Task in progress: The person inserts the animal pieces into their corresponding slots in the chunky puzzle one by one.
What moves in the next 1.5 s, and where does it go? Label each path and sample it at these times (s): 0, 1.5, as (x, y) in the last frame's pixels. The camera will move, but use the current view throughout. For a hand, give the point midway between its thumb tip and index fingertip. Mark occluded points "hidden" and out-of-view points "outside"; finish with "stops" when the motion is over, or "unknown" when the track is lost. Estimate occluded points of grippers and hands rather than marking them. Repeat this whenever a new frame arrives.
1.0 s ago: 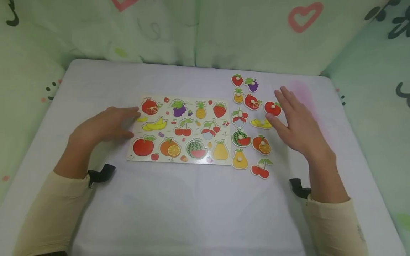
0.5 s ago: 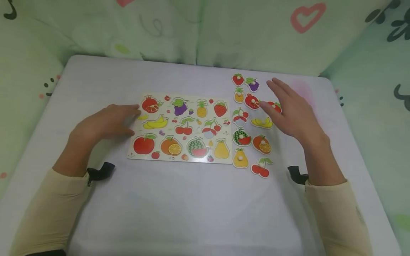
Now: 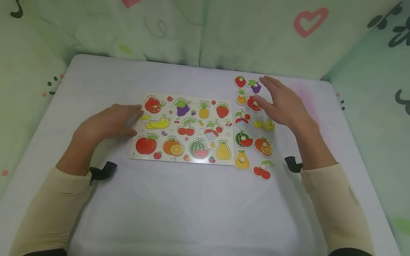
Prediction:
right hand: (261, 88) (245, 80)

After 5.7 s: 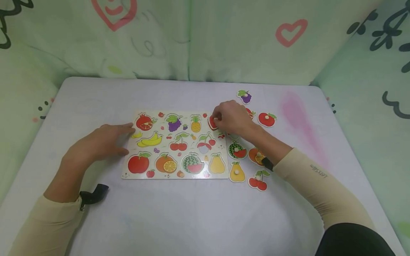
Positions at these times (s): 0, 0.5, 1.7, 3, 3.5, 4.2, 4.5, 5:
right hand: (219, 119) (218, 120) (217, 121) (217, 122) (217, 122) (222, 114) (228, 109) (238, 102)

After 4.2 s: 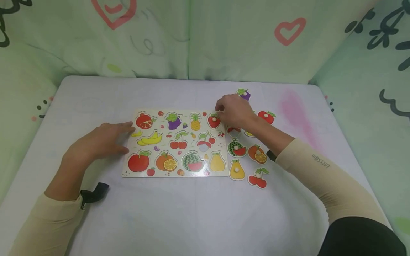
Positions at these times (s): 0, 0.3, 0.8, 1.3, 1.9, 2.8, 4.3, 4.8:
purple grape puzzle piece: (245, 95) (245, 95) (245, 95) (245, 95) (244, 95) (242, 95) (212, 102) (200, 107)
right hand: (222, 113) (227, 107) (237, 101) (245, 96) (247, 96) (245, 95) (218, 102) (206, 108)

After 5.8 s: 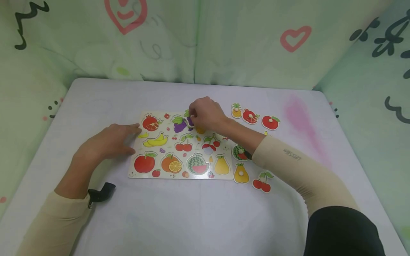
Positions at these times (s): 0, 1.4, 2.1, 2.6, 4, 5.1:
purple grape puzzle piece: (191, 119) (179, 124) stops
right hand: (196, 117) (184, 124) (183, 123) (183, 123) (201, 117) (237, 109)

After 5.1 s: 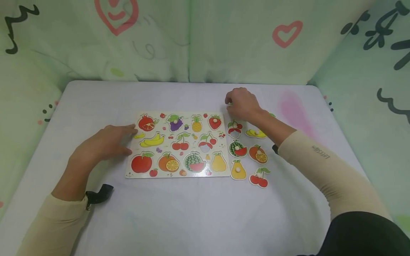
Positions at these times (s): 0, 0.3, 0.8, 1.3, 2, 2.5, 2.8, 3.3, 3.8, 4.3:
pineapple puzzle piece: (232, 109) (232, 109) (231, 109) (231, 109) (217, 112) (207, 117) (202, 120) (197, 122) stops
right hand: (233, 106) (235, 106) (235, 108) (235, 107) (221, 110) (211, 114) (206, 118) (201, 120) stops

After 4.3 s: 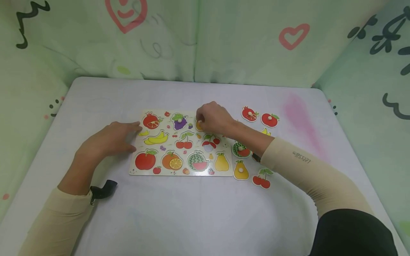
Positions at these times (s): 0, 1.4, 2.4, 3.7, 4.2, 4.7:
right hand: (203, 123) (205, 121) (235, 114) (253, 113) (252, 114) (249, 113)

